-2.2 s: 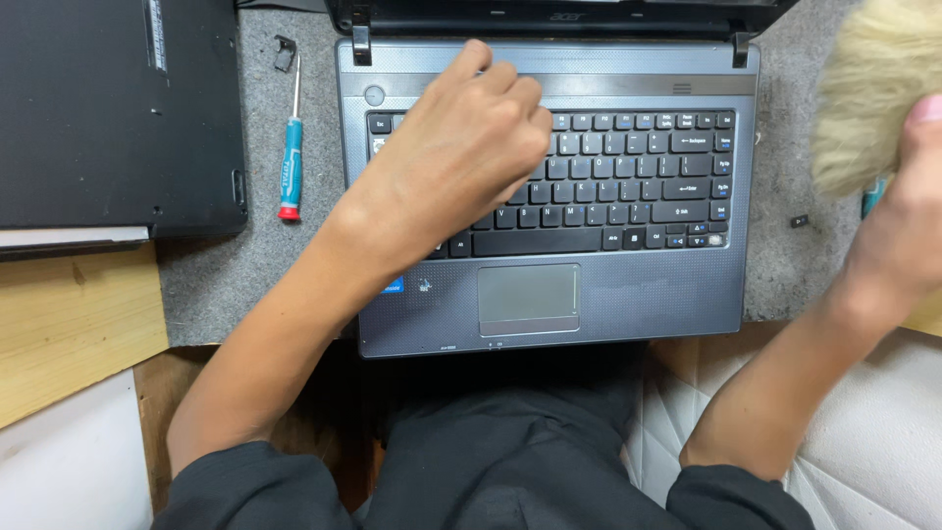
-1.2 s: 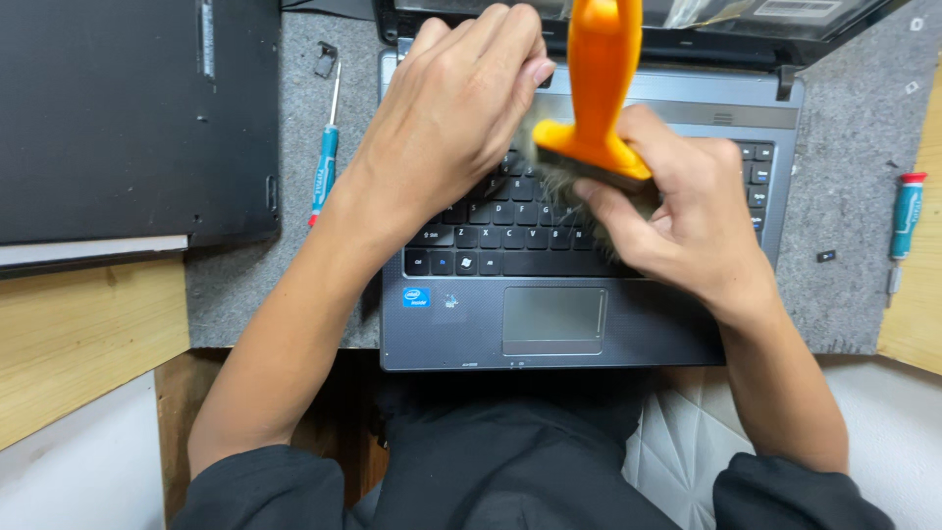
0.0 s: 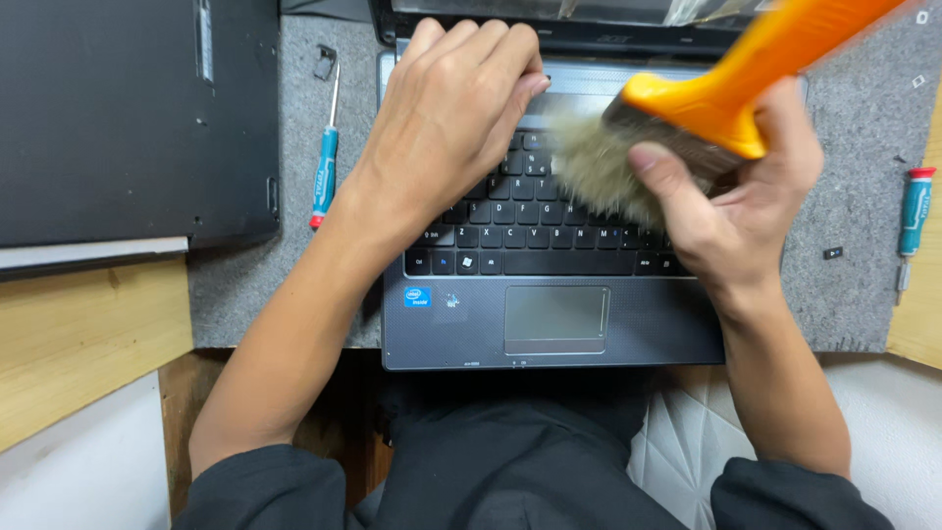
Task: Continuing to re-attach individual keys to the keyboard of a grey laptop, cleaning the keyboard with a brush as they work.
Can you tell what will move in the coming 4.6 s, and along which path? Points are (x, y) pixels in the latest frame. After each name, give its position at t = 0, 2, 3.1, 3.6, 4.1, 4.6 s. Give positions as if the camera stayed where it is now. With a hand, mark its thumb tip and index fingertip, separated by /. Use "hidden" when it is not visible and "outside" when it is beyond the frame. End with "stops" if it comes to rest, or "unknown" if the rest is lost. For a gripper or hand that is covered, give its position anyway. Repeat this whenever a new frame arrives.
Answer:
paint brush with orange handle: (689, 125) (941, 99) outside stops
black keycap: (546, 81) hidden (581, 141) (579, 157) (562, 160) (554, 166)
left hand: (541, 84)/(524, 90) (571, 123)/(547, 129) (583, 144)/(562, 155) (579, 172)/(570, 167) (555, 177)/(564, 159) (540, 167)/(562, 172)
right hand: (638, 148)/(701, 97) outside (588, 149)/(595, 152) (587, 156)/(591, 167) (586, 167)/(585, 182) (577, 175)/(574, 175)

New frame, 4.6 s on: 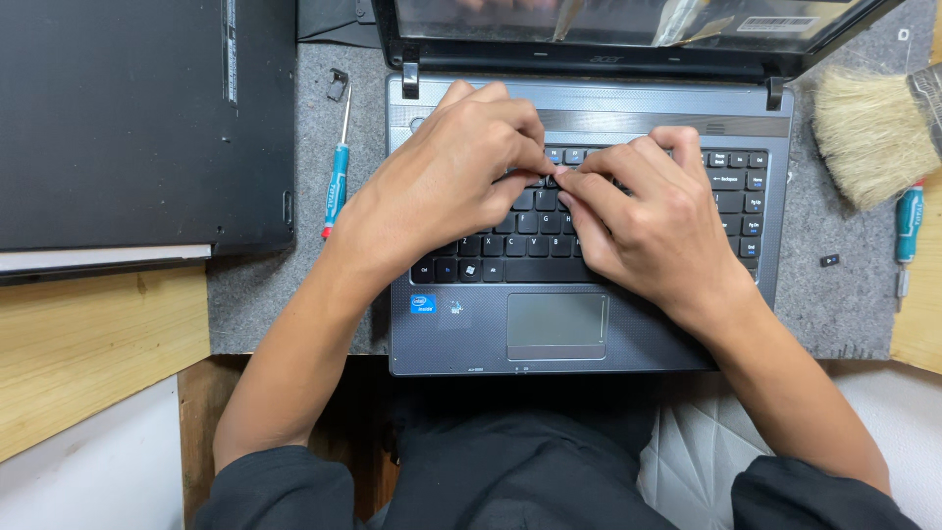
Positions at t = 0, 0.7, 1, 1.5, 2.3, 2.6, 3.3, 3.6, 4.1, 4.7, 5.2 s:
paint brush with orange handle: (901, 124) (901, 124) (901, 124) (901, 124) (939, 103) (801, 119) (549, 208) (622, 180) outside (932, 106) (932, 106)
black keycap: hidden hidden hidden hidden hidden (595, 116) (595, 95) (595, 87) (599, 140) (593, 169) (583, 178)
left hand: (534, 181)/(555, 186) (533, 193)/(540, 197) (540, 202)/(529, 207) (570, 170)/(570, 200) (570, 189)/(561, 181) (580, 109)/(572, 119) (586, 91)/(572, 114) (588, 91)/(573, 109) (592, 144)/(584, 152) (580, 174)/(581, 180) (564, 186)/(583, 189)
right hand: (568, 188)/(566, 188) (572, 199)/(573, 192) (579, 197)/(587, 212) (666, 137)/(658, 134) outside (792, 152)/(865, 61) (565, 248)/(540, 220) (635, 216)/(591, 173) outside (612, 205)/(624, 172) (611, 176)/(603, 189)

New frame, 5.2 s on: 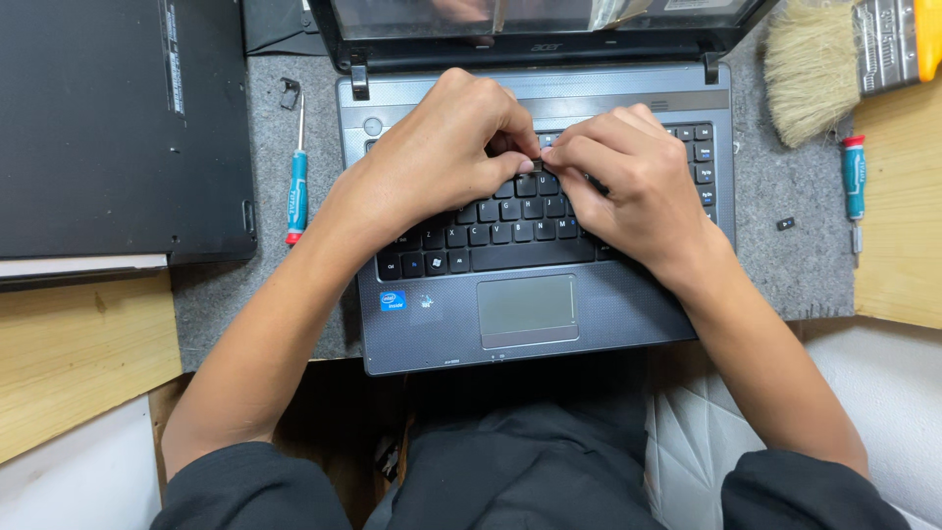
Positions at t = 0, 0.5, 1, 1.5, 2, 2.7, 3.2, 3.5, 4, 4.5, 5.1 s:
paint brush with orange handle: (868, 52) (868, 52) (868, 52) (868, 52) (868, 52) (868, 52) (819, 87) (813, 85) (590, 140) (590, 155) (878, 72)
black keycap: hidden hidden hidden hidden hidden hidden hidden hidden (537, 70) (537, 67) (562, 100)
left hand: (518, 170)/(538, 172) (529, 167)/(528, 155) (519, 158)/(532, 149) (523, 165)/(532, 148) (507, 175)/(533, 140) (533, 191)/(542, 170) (542, 145)/(537, 190) (546, 136)/(534, 136) (526, 61)/(523, 80) (531, 57)/(526, 80) (557, 100)/(538, 118)
right hand: (563, 158)/(556, 170) (570, 162)/(542, 166) (553, 170)/(543, 165) (555, 169)/(542, 168) (546, 175)/(548, 173) (849, 74)/(839, 86) (856, 52)/(852, 76) (818, 93)/(857, 63) (574, 166)/(574, 122) (566, 177)/(564, 148) (883, 95)/(898, 99)

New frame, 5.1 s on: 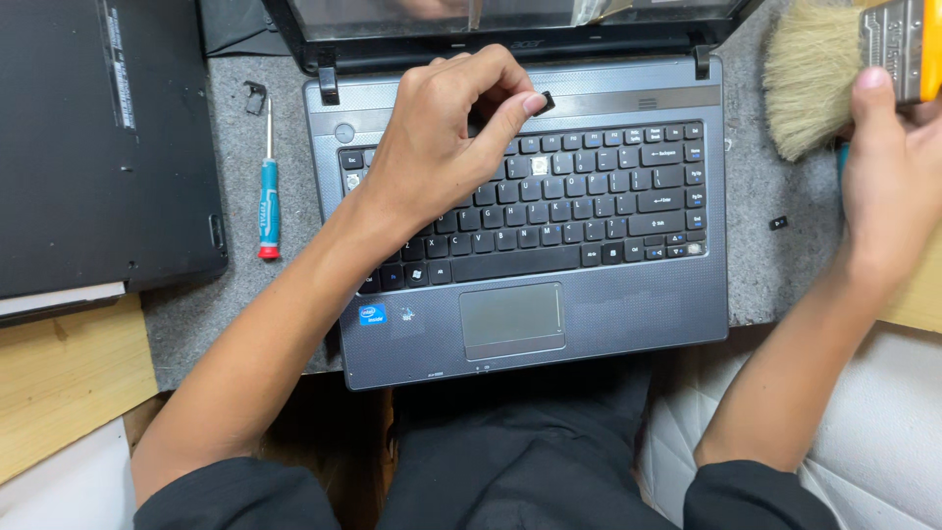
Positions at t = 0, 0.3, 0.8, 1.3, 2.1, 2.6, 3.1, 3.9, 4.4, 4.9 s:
paint brush with orange handle: (880, 59) (840, 68) stops
black keycap: (543, 103) (556, 116) (550, 146) (540, 163) stops
black keycap: (562, 163) (562, 163) (562, 163) (562, 163) (562, 163) (562, 163) (562, 163) (562, 163) (561, 159) (555, 133)
left hand: (537, 106)/(518, 124) (551, 119)/(532, 135) (556, 152)/(540, 160) (532, 164)/(540, 148) (535, 164)/(541, 141) (524, 165)/(546, 133) (533, 169)/(543, 135) (535, 173)/(547, 150) (558, 175)/(554, 160) (557, 148)/(546, 154)
right hand: (885, 85)/(900, 88) (652, 133)/(669, 103) (567, 158)/(565, 169) (567, 166)/(555, 178) (562, 171)/(550, 177) (555, 174)/(560, 175) (556, 171)/(555, 177) (572, 161)/(576, 144) (595, 147)/(593, 174) outside

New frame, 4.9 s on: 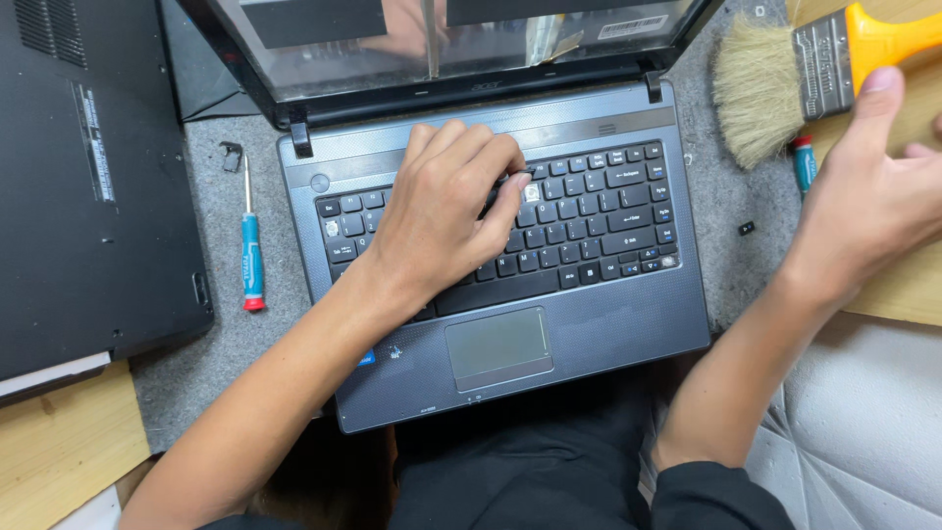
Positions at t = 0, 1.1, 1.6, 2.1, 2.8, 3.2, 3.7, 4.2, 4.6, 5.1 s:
paint brush with orange handle: (821, 71) (555, 175) (698, 129) (816, 79) stops
black keycap: (518, 171) (497, 141) (504, 149) (517, 169) (533, 193) (530, 196) hidden hidden hidden hidden
left hand: (520, 185)/(510, 192) (493, 155)/(482, 167) (502, 163)/(484, 181) (528, 199)/(515, 203) (523, 200)/(531, 199) (509, 205)/(528, 203) (509, 208)/(506, 219) (509, 195)/(517, 206) (515, 201)/(515, 207) (546, 200)/(531, 250)
right hand: (867, 85)/(915, 138) (574, 223)/(591, 193) (687, 173)/(726, 104) (798, 150)/(852, 121) (553, 193)/(545, 201) (574, 202)/(541, 205) (573, 196)/(544, 197) (570, 231)/(556, 216) (600, 182)/(594, 175) (843, 118)/(862, 101)

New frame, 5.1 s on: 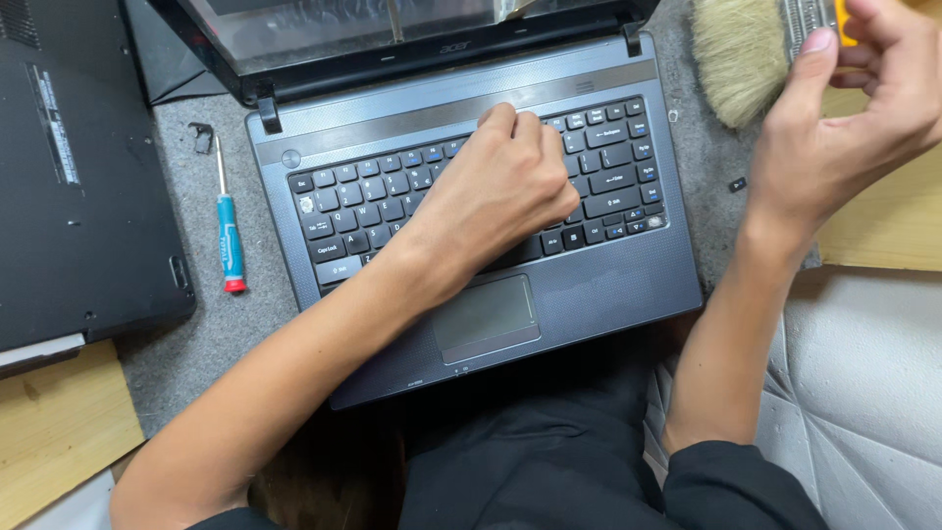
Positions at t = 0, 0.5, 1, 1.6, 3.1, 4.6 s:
paint brush with orange handle: (795, 32) (810, 33) (565, 153) (777, 40) (777, 40) (781, 31)
black keycap: (521, 135) (509, 119) (496, 100) hidden hidden hidden
black keycap: (552, 144) (552, 144) (552, 144) (552, 144) hidden (536, 131)
left hand: (522, 160)/(509, 213) (528, 164)/(517, 175) (477, 112)/(470, 124) (504, 131)/(497, 145) (498, 156)/(501, 174) (511, 149)/(506, 148)
right hand: (828, 46)/(847, 25) (772, 45)/(825, 56) (560, 181)/(566, 139) (786, 103)/(881, 43) (553, 163)/(558, 172) (754, 63)/(826, 61)

